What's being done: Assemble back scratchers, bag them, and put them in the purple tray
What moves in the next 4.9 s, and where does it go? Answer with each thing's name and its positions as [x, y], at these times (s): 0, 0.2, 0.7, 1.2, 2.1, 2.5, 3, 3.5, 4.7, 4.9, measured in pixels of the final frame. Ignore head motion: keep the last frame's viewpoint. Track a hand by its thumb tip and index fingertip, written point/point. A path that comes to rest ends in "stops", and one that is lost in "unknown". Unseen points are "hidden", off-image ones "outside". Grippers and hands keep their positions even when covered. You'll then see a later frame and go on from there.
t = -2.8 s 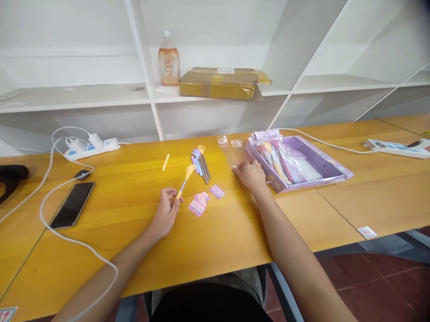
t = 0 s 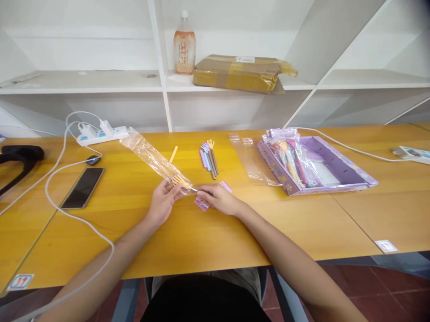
yellow back scratcher: [191, 187] [178, 179] [167, 180] [161, 176] [170, 177] [176, 182] [177, 181] [175, 188] [190, 256] [190, 256]
clear plastic bag: [158, 161] [136, 160] [162, 176] [161, 176] [165, 173] [168, 175] [170, 172] [170, 183] [191, 250] [192, 251]
pink label card: [202, 204] [202, 204] [202, 204] [202, 204] hidden hidden hidden hidden [201, 193] [204, 187]
left hand: [181, 184]/[178, 180] [161, 172]/[158, 173] [188, 190]/[188, 190] [180, 182]/[180, 184] [192, 196]/[193, 195] [198, 204]/[196, 201] [194, 202]/[197, 190] [171, 179]/[173, 173] [188, 189]/[189, 201] [188, 189]/[192, 199]
right hand: [197, 193]/[196, 199] [202, 188]/[196, 184] [194, 199]/[197, 191] [197, 194]/[196, 192] [195, 200]/[200, 204] [197, 195]/[202, 205] [195, 194]/[201, 207] [192, 205]/[199, 213] [203, 189]/[206, 188] [208, 184]/[209, 181]

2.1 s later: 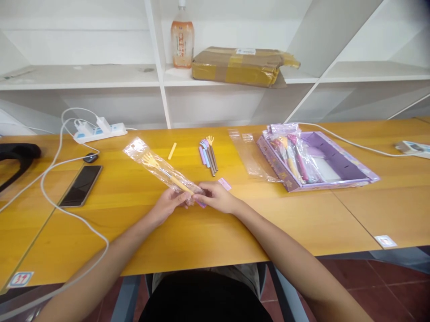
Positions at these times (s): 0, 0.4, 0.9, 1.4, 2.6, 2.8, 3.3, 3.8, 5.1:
yellow back scratcher: [168, 174] [174, 179] [175, 179] [173, 186] [188, 253] [189, 253] [191, 258] [192, 261] [194, 253]
clear plastic bag: [163, 170] [166, 172] [168, 170] [169, 180] [190, 247] [191, 248] [193, 254] stops
pink label card: hidden hidden hidden hidden [200, 190] [203, 184] [198, 186] [192, 198] [199, 192]
left hand: [190, 193]/[191, 193] [197, 202]/[194, 198] [193, 200]/[196, 188] [169, 176]/[172, 170] [186, 186]/[188, 199] [187, 186]/[191, 196] [199, 202]/[200, 204] [199, 206]/[199, 209] [201, 209]/[196, 187]
right hand: [193, 197]/[199, 201] [195, 193]/[201, 203] [193, 192]/[200, 204] [191, 202]/[197, 210] [202, 186]/[205, 185] [206, 181]/[207, 178] [202, 184]/[202, 181] [197, 198]/[187, 194] [203, 183]/[195, 183]

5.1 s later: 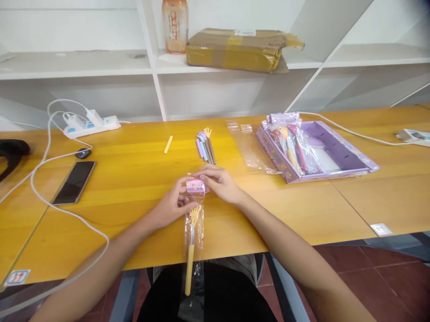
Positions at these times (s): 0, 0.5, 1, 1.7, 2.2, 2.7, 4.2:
yellow back scratcher: [191, 247] [192, 244] [192, 239] [189, 207] [283, 136] [291, 149] hidden
clear plastic bag: [193, 249] [194, 249] [194, 241] [188, 205] [290, 121] [289, 145] hidden
pink label card: [196, 186] [196, 189] [191, 183] [165, 166] [315, 66] [285, 116] hidden
left hand: [198, 203]/[193, 181] [196, 200]/[184, 171] [194, 197]/[186, 174] [173, 174]/[162, 164] [161, 170]/[165, 168] [169, 173]/[173, 172] [178, 178]/[181, 178]
right hand: [199, 177]/[191, 178] [206, 169]/[195, 160] [196, 182]/[194, 171] [189, 211]/[193, 200] [287, 137]/[282, 135] [299, 142]/[302, 138] [203, 146]/[208, 147]

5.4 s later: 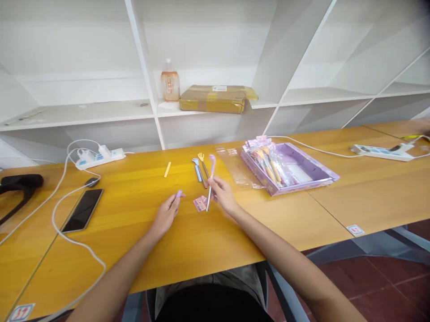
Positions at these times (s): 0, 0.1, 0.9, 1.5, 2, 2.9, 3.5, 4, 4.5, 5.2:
purple-claw telescopic scratcher shaft: [210, 183] [217, 178] [212, 185] [209, 187] [208, 189] [207, 191] [207, 240] [202, 247] [199, 252] [193, 239]
purple handle grip: [177, 198] [181, 200] [185, 204] [184, 205] [186, 206] [187, 207] [180, 242] [182, 245] [185, 251] hidden
left hand: [180, 197]/[184, 198] [183, 201]/[186, 197] [184, 204]/[189, 201] [183, 206]/[189, 202] [185, 207]/[190, 205] [188, 206]/[192, 208] [182, 246]/[177, 251] [177, 244]/[176, 248] [178, 247]/[179, 251] [182, 244]/[178, 241]
right hand: [207, 179]/[207, 188] [214, 177]/[213, 181] [214, 178]/[210, 185] [212, 181]/[209, 192] [207, 187]/[203, 195] [206, 199]/[208, 205] [236, 234]/[222, 228] [230, 245]/[215, 239] [222, 251]/[207, 246] [205, 241]/[201, 238]

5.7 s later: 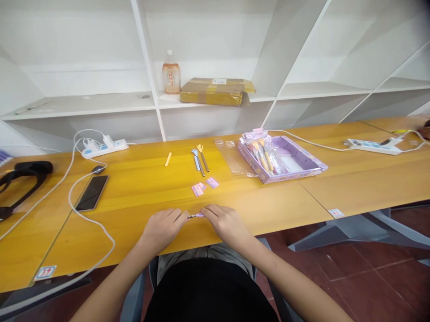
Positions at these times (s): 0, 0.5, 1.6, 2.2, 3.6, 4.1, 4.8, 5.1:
purple-claw telescopic scratcher shaft: [196, 216] [205, 203] [209, 212] [209, 216] [201, 224] [204, 221] [218, 214] [216, 218]
purple handle grip: hidden [135, 211] [137, 221] [152, 227] [189, 226] [186, 225] [148, 225] [149, 230]
right hand: [207, 215]/[202, 213] [278, 195]/[268, 196] [275, 203]/[273, 202] [264, 206]/[261, 205] [211, 220]/[212, 227] [211, 218]/[213, 225] [291, 205]/[286, 204] [285, 208]/[282, 207]

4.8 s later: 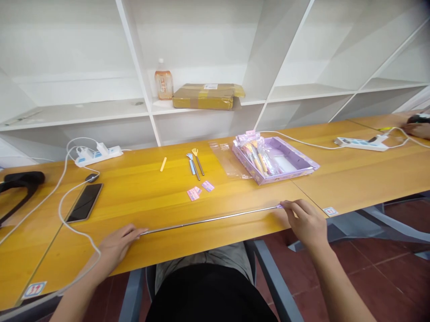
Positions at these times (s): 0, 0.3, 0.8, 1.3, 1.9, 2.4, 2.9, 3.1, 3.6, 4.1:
purple-claw telescopic scratcher shaft: [214, 219] [212, 224] [212, 223] [209, 225] [204, 233] [204, 232] [202, 230] [202, 216] [207, 218] [208, 218]
purple handle grip: [143, 233] [144, 239] [146, 238] [161, 239] hidden hidden hidden hidden [140, 234] [140, 234]
left hand: [131, 236]/[145, 231] [136, 241]/[149, 237] [135, 242]/[150, 234] [146, 243]/[160, 236] [186, 240]/[195, 231] [188, 240]/[195, 231] [175, 240]/[189, 230] [136, 236]/[150, 230] [135, 236]/[144, 231] [137, 235]/[145, 230]
right hand: [286, 206]/[282, 206] [281, 209]/[278, 209] [278, 208]/[275, 208] [263, 211]/[258, 210] [211, 228]/[212, 234] [211, 228]/[209, 231] [218, 223]/[217, 229] [258, 208]/[254, 209] [270, 203]/[270, 204] [270, 203]/[269, 204]

